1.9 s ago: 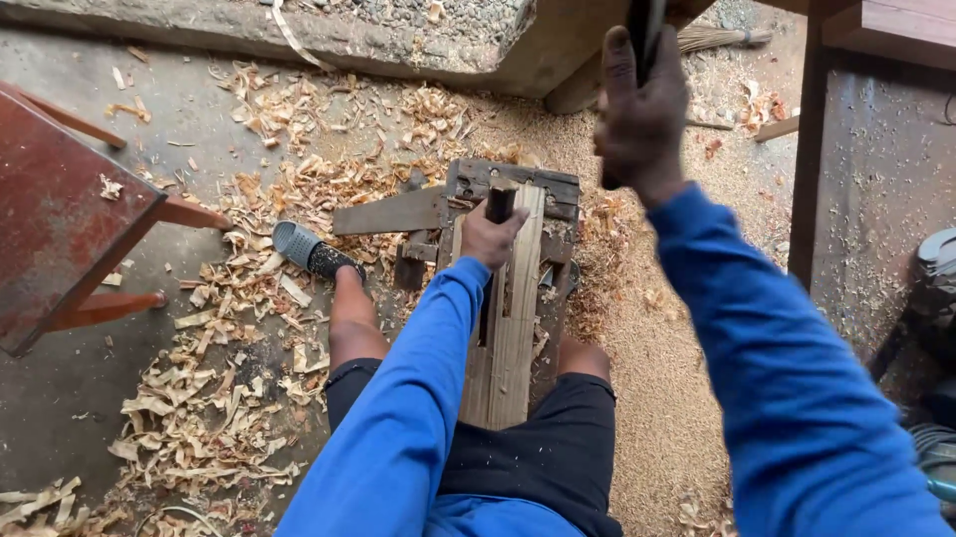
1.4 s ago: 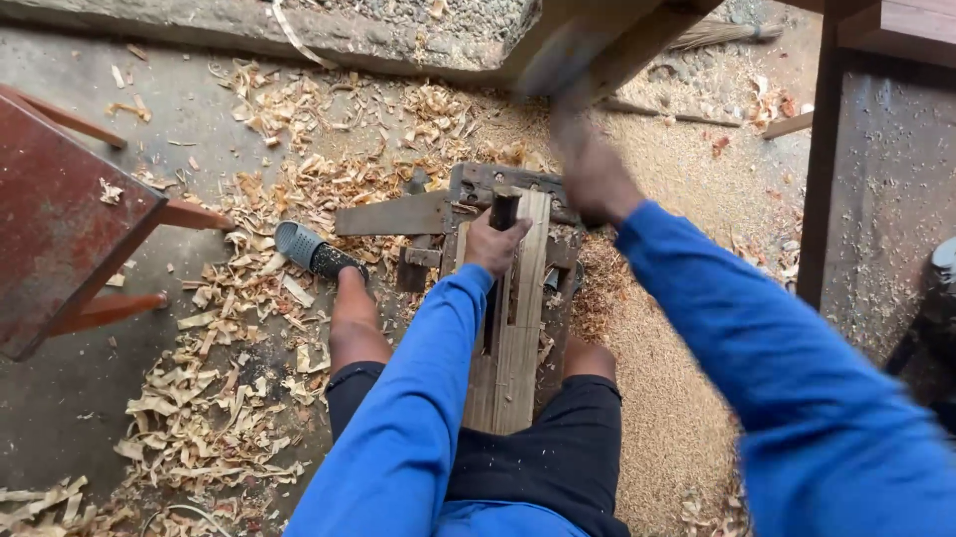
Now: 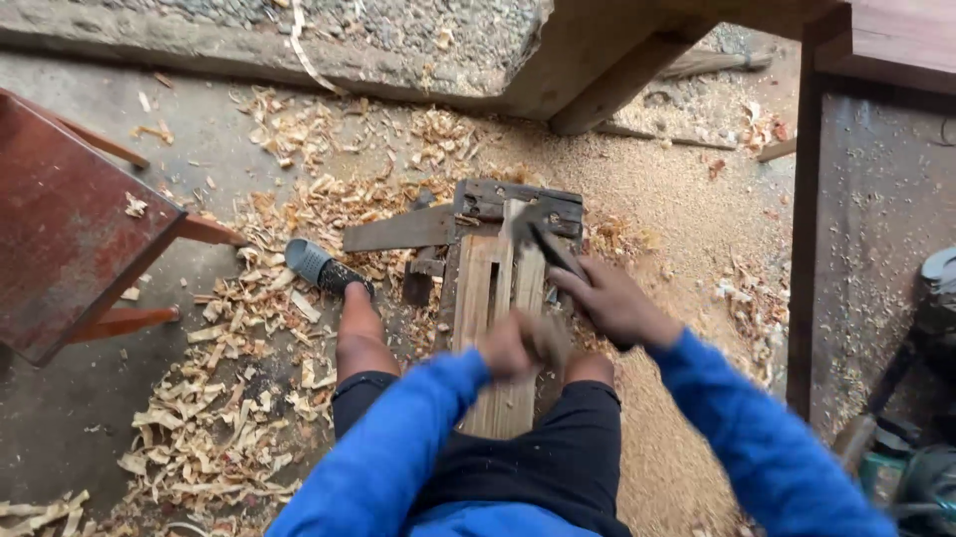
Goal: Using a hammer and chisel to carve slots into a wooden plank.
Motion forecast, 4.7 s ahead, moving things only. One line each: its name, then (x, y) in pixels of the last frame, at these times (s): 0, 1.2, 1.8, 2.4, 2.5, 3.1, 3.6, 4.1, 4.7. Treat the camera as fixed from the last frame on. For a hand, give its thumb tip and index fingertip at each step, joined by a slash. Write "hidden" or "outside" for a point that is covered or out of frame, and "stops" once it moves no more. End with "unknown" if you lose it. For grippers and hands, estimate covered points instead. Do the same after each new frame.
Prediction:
dark claw hammer: (559, 257) (634, 430) (598, 449) (606, 471) (607, 476) (612, 501) (617, 525) (624, 517) (602, 468)
wooden-handled chisel: (544, 340) (450, 387) (579, 456) (571, 496) (573, 499) (580, 522) outside outside (585, 507)
slotted wooden plank: (475, 321) (475, 321) (475, 321) (475, 321) (475, 321) (475, 321) (490, 349) (485, 335) (486, 311)
left hand: (546, 328)/(549, 316) (475, 456)/(489, 435) (536, 484)/(569, 488) (479, 292)/(466, 255) (458, 217)/(421, 186) (448, 290)/(397, 261) (475, 421)/(408, 382) (483, 417)/(433, 379) (502, 413)/(454, 362)
right hand: (559, 272)/(566, 289) (621, 424)/(612, 436) (585, 439)/(571, 437) (592, 470)/(582, 469) (595, 473)/(585, 472) (603, 491)/(594, 490) (616, 508)/(604, 506) (627, 505)/(619, 502) (606, 470)/(596, 464)

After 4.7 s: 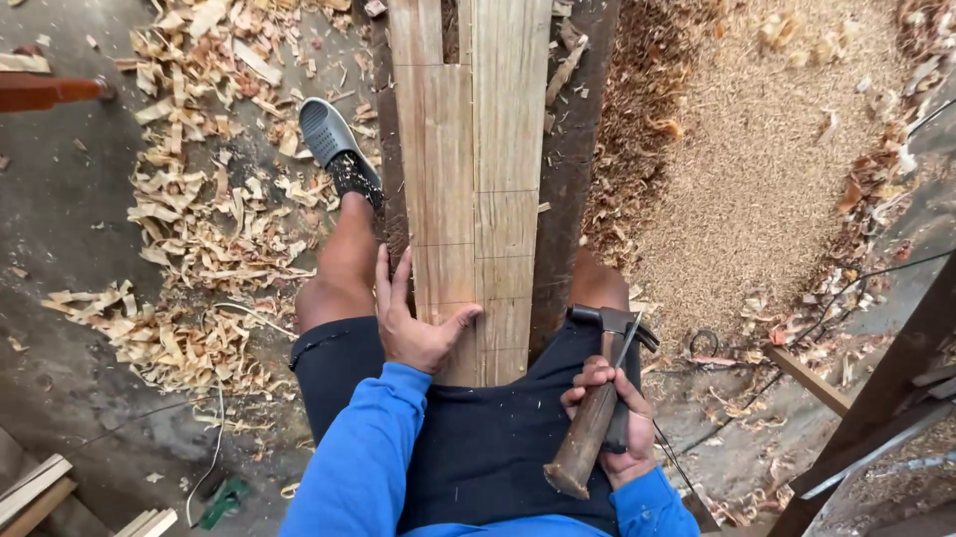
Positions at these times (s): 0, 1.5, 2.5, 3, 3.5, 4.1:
dark claw hammer: (617, 370) (599, 318) (637, 428) (650, 326) (656, 332) (652, 314)
wooden-handled chisel: (592, 418) (591, 365) (603, 440) (585, 346) (575, 293) (392, 466)
slotted wooden plank: (439, 172) (434, 95) (438, 169) (462, 154) stops
slotted wooden plank: (508, 157) (507, 78) (504, 157) (533, 139) stops
left hand: (480, 311)/(408, 249) (440, 279)/(398, 239) (488, 305)/(402, 255) (514, 397)/(476, 341) (561, 344)/(559, 307) (426, 452)/(369, 429)
right hand: (623, 373)/(610, 365) (605, 370)/(592, 356) (638, 410)/(619, 409) (615, 317)/(604, 318) (618, 327)/(617, 323) (630, 303)/(611, 298)

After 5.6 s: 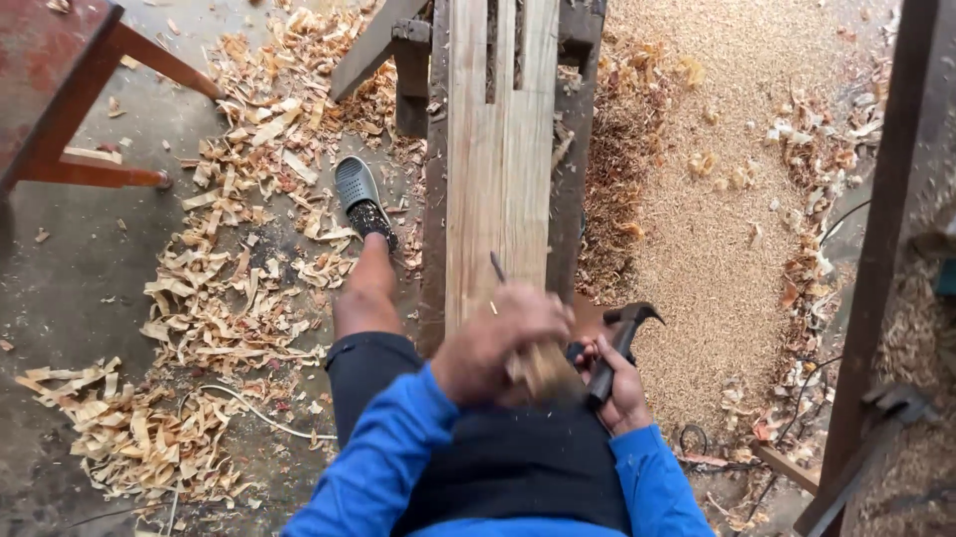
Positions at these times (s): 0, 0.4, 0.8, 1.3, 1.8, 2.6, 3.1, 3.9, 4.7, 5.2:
dark claw hammer: (617, 346) (620, 356) (618, 357) (620, 356) (618, 353) (579, 188) (547, 140) (601, 375) (590, 360) (589, 358)
wooden-handled chisel: (530, 340) (499, 304) (492, 292) (489, 281) (492, 291) (484, 180) (481, 188) (447, 260) (448, 211) (420, 213)
left hand: (537, 357)/(556, 331) (554, 373)/(540, 355) (523, 356)/(542, 342) (519, 341)/(531, 336) (527, 358)/(527, 346) (532, 191)/(528, 178) (520, 184)/(507, 191) (502, 259)/(493, 248) (491, 211)/(475, 211) (461, 211)/(447, 204)
right hand: (604, 339)/(590, 340) (609, 357)/(594, 359) (611, 359)/(601, 357) (611, 359)/(601, 359) (610, 355)/(600, 355) (600, 269)/(631, 242) (561, 264)/(582, 239) (597, 371)/(583, 387) (589, 352)/(575, 368) (588, 350)/(574, 368)

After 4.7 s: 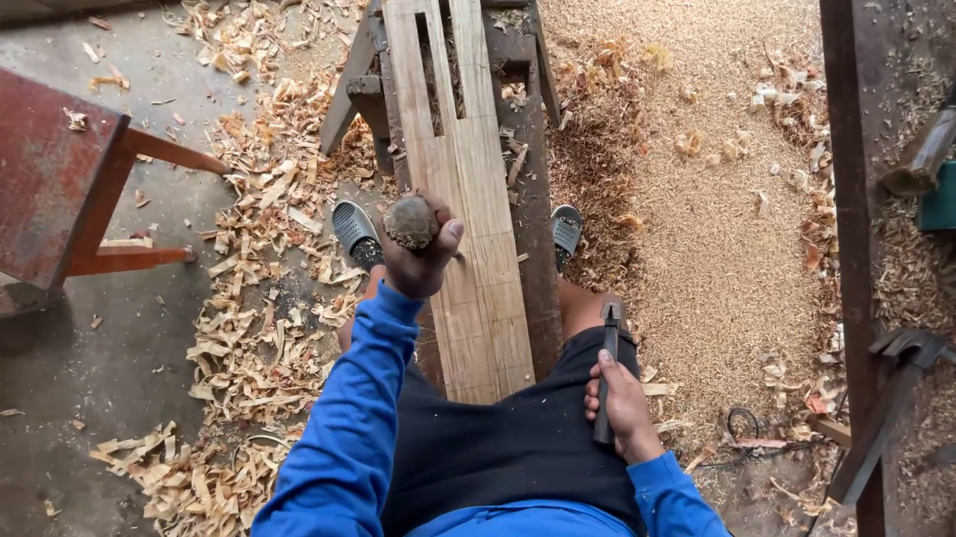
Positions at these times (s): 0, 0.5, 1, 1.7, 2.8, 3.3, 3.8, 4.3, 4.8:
dark claw hammer: (608, 362) (605, 361) (602, 358) (602, 357) (454, 225) (621, 377) (621, 363) (632, 362) (634, 363)
wooden-handled chisel: (421, 231) (394, 236) (406, 244) (409, 247) (410, 227) (389, 260) (426, 251) (452, 253) (445, 241)
left hand: (458, 224)/(446, 228) (429, 228)/(418, 225) (441, 239)/(428, 237) (446, 243)/(432, 239) (430, 197)/(437, 184) (463, 246)/(417, 230) (469, 243)/(448, 239) (495, 252)/(477, 248) (490, 236)/(464, 228)
right hand: (605, 354)/(595, 373) (602, 352)/(593, 373) (598, 352)/(589, 373) (598, 351)/(588, 372) (484, 296)/(520, 270) (614, 371)/(605, 388) (617, 359)/(605, 377) (632, 360)/(617, 377) (634, 360)/(618, 378)

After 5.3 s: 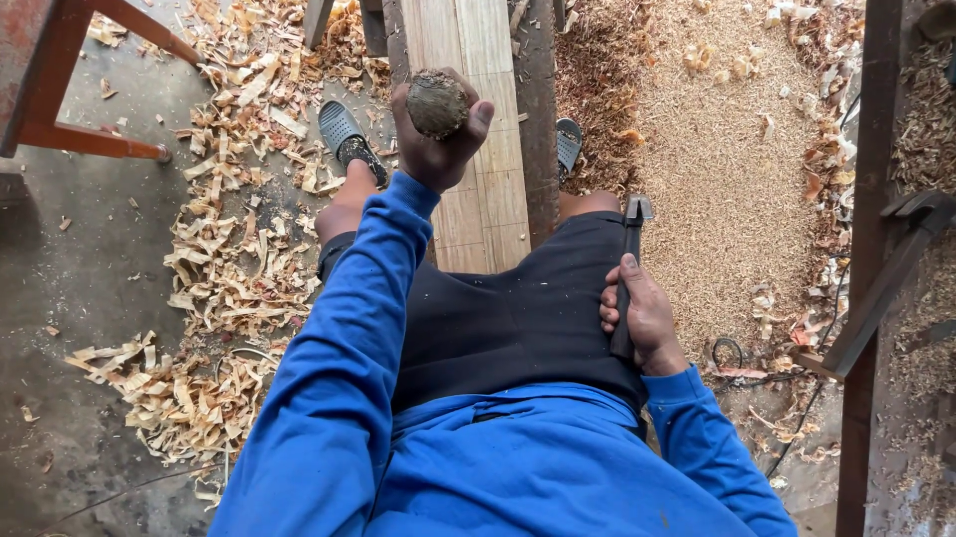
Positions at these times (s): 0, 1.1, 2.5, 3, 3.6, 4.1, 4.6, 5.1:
dark claw hammer: (629, 264) outside (625, 283) (628, 279) (635, 272) stops
wooden-handled chisel: (439, 112) (450, 114) (388, 152) (419, 101) (431, 95) (441, 101) (443, 105) (451, 109)
left hand: (488, 105)/(460, 97) (488, 110)/(474, 114) (441, 129)/(429, 128) (474, 83)/(461, 88) (487, 80)/(472, 81) (502, 88)/(489, 89) (504, 93)/(491, 92) (512, 95)/(497, 96)
right hand: (631, 258)/(612, 278) (776, 187)/(742, 155) (629, 274)/(604, 293) (632, 274)/(608, 294) (646, 266)/(616, 286) stops

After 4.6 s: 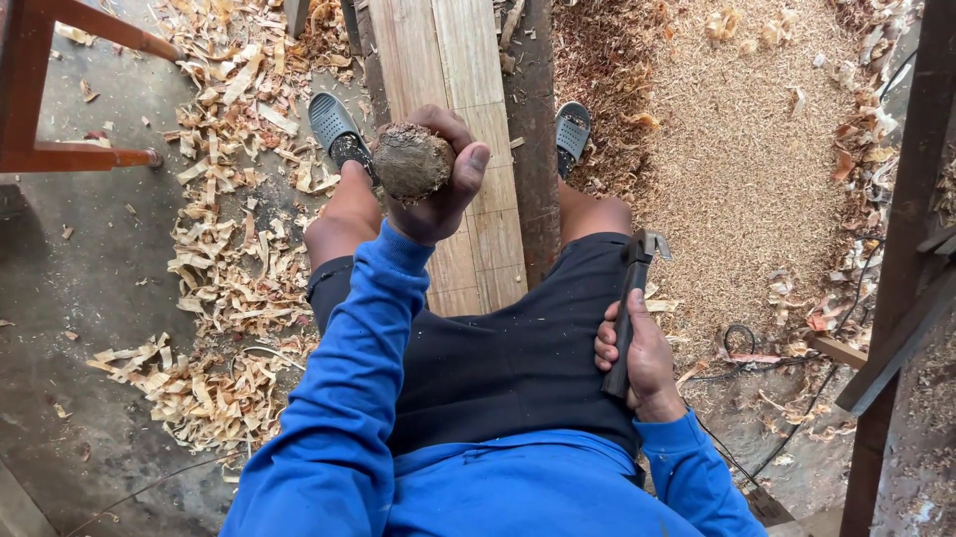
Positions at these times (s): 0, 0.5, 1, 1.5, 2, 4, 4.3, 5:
dark claw hammer: (632, 298) (632, 298) (631, 271) hidden (694, 386) hidden (669, 386) (669, 381)
wooden-handled chisel: (417, 164) (425, 167) (495, 163) (464, 192) (475, 182) (499, 309) (503, 295) (500, 287)
left hand: (483, 148)/(469, 147) (492, 149)/(476, 151) (546, 151)/(518, 138) (508, 190)/(490, 185) (516, 201)/(486, 185) (583, 364)/(550, 353) (564, 352)/(550, 333) (564, 347)/(552, 333)
right hand: (644, 292)/(611, 315) (644, 292)/(612, 314) (634, 275)/(611, 295) unknown

